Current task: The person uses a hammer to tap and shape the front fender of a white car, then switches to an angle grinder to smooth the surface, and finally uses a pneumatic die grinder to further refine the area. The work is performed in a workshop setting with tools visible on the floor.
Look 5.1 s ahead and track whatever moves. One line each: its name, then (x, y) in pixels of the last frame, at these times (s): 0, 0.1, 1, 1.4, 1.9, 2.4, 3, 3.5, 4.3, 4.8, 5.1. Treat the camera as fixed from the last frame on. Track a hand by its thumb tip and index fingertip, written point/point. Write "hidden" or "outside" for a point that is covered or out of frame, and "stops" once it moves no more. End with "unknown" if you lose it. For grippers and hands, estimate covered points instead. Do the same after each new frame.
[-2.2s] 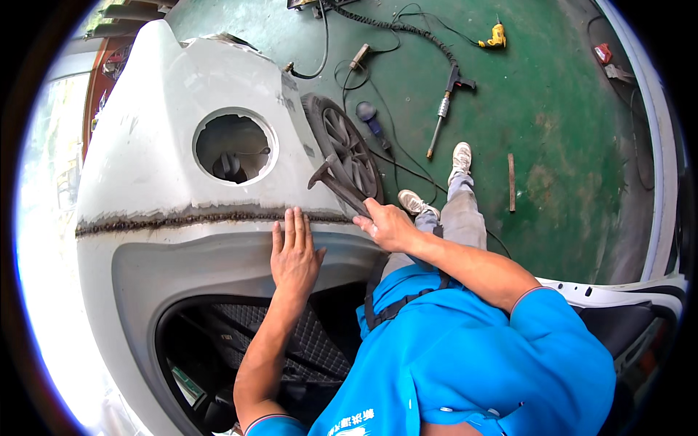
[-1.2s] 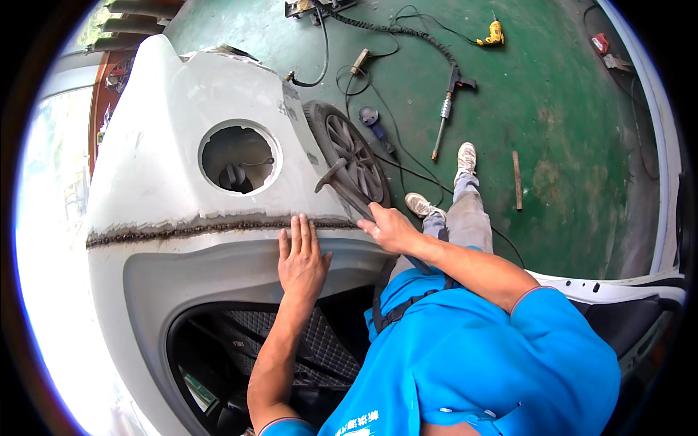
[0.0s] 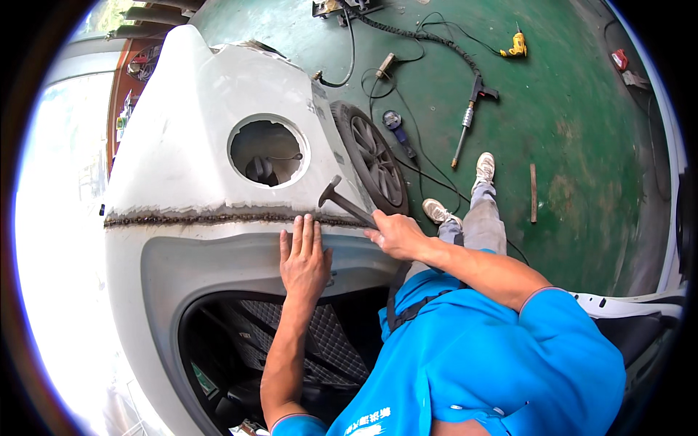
metal body hammer: (351, 208) (352, 203) (333, 187) (316, 194) (399, 159) (498, 111) (524, 91) (534, 94) hidden hidden (510, 67)
left hand: (328, 251)/(316, 222) (327, 251)/(315, 223) (332, 242)/(303, 216) (342, 241)/(320, 219) (285, 215)/(246, 203) (296, 204)/(258, 197) (311, 218)/(271, 208) (518, 228)/(517, 234) (486, 232)/(484, 233) (520, 194)/(513, 198) (540, 186)/(529, 198)
right hand: (366, 233)/(381, 224) (364, 230)/(380, 222) (348, 214)/(364, 204) (333, 219)/(346, 205) (413, 182)/(425, 169) (510, 128)/(515, 126) (531, 101)/(537, 101) (555, 106)/(563, 105) (558, 98)/(566, 101) (545, 76)/(552, 77) (524, 72)/(529, 67)

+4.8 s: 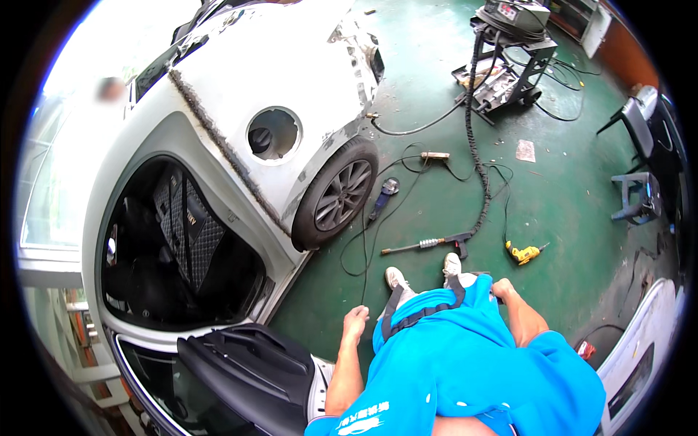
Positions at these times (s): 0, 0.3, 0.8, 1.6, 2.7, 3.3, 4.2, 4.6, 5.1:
metal body hammer: hidden (481, 254) (423, 214) (325, 199) (318, 198) (328, 191) (321, 192) (326, 182) (336, 175)
left hand: (366, 308)/(364, 306) (380, 320)/(370, 317) (300, 240)/(299, 215) (295, 210)/(304, 196) unknown
right hand: (488, 288)/(491, 294) (484, 268)/(492, 271) (430, 242)/(433, 241) (318, 200)/(312, 209) (307, 203)/(310, 213) (314, 196)/(316, 206) (309, 197)/(312, 207) (317, 185)/(321, 195) (326, 176)/(326, 188)

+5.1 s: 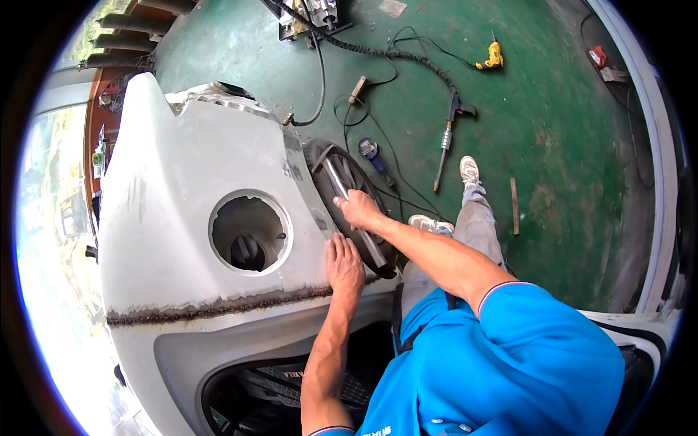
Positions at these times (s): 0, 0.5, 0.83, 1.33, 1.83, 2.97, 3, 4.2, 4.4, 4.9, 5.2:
metal body hammer: (339, 186) (390, 189) (435, 163) (358, 157) (337, 167) (378, 160) (366, 159) (331, 169) (336, 164) (335, 170) (381, 166)
left hand: (355, 255)/(346, 237) (340, 226)/(327, 207) (321, 191)/(309, 174) (326, 214)/(316, 197) (332, 221)/(318, 200) (319, 198)/(300, 170) (321, 201)/(301, 173) (345, 232)/(324, 207) (344, 230)/(326, 210) (346, 227)/(329, 209) (389, 235)/(368, 225)
right hand: (334, 199)/(348, 207) (383, 201)/(390, 210) (425, 184)/(433, 191) (362, 183)/(367, 190) (340, 190)/(351, 190) (371, 182)/(382, 186) (364, 181)/(375, 185) (334, 189)/(347, 189) (336, 184)/(348, 184) (341, 195)/(353, 193) (389, 186)/(394, 189)

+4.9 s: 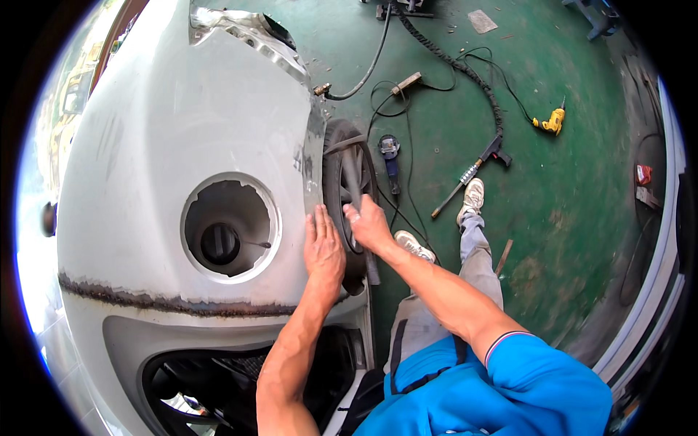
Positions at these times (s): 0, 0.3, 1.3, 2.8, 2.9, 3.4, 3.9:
metal body hammer: (353, 183) (405, 200) (451, 161) (438, 142) stops
blue and grey angle grinder: (390, 162) (390, 162) (390, 162) (413, 169) (420, 171) (440, 145) (453, 127)
left hand: (337, 242)/(328, 215) (377, 266)/(360, 246) (324, 193)/(311, 155) (342, 202)/(327, 168) (390, 219)/(367, 192) (449, 239)/(434, 233) (475, 219)/(444, 211)
right hand: (346, 207)/(360, 209) (399, 216)/(403, 220) (447, 185)/(455, 185) (411, 188)/(414, 180) (416, 192)/(416, 179) (433, 164)/(437, 157) (459, 158)/(450, 138)

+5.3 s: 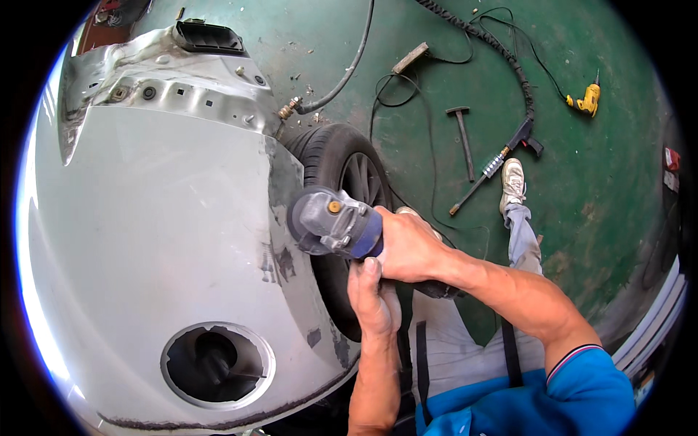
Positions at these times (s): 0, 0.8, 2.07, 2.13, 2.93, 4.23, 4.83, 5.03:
blue and grey angle grinder: (362, 232) (366, 227) (367, 228) (368, 228) (362, 244) (356, 229) (354, 218) (366, 219)
left hand: (364, 260)/(376, 238) (360, 250)/(377, 232) (402, 266)/(381, 245) (403, 264)/(382, 245) (406, 281)/(380, 246) (393, 272)/(372, 237) (387, 262)/(376, 242) (392, 261)/(382, 241)
right hand: (368, 258)/(377, 229) (368, 249)/(375, 220) (366, 257)/(364, 253) (368, 256)/(366, 252) (374, 270)/(380, 236) (366, 260)/(367, 224) stops

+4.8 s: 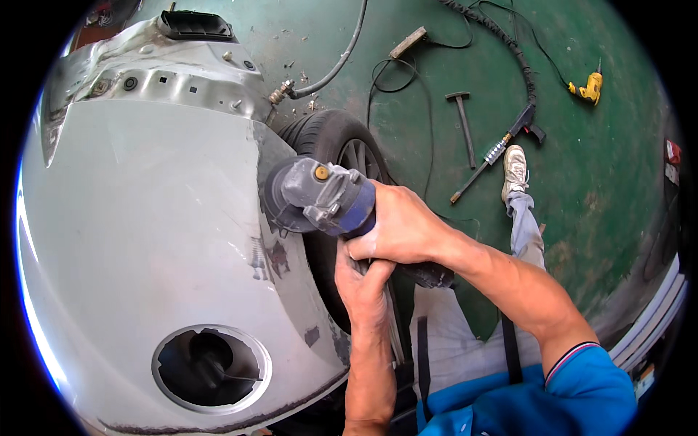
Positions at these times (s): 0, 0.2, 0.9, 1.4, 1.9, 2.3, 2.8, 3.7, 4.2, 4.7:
blue and grey angle grinder: (351, 208) (365, 209) (361, 243) (361, 244) (360, 220) (365, 213) (363, 208) (356, 215) (349, 186) (346, 178)
left hand: (389, 255)/(376, 234) (393, 255)/(382, 232) (403, 281)/(382, 259) (400, 279)/(382, 262) (396, 265)/(383, 247) (395, 257)/(379, 234) (393, 253)/(378, 231) (391, 253)/(364, 229) (387, 234)/(363, 209) (382, 223)/(367, 199)
right hand: (359, 241)/(361, 209) (366, 242)/(366, 211) (365, 280)/(359, 250) (368, 277)/(366, 242) (368, 256)/(373, 230) (364, 246)/(369, 228) (364, 244)/(372, 230) (353, 243)/(350, 231) (350, 223)/(358, 217) (355, 207)/(363, 189)

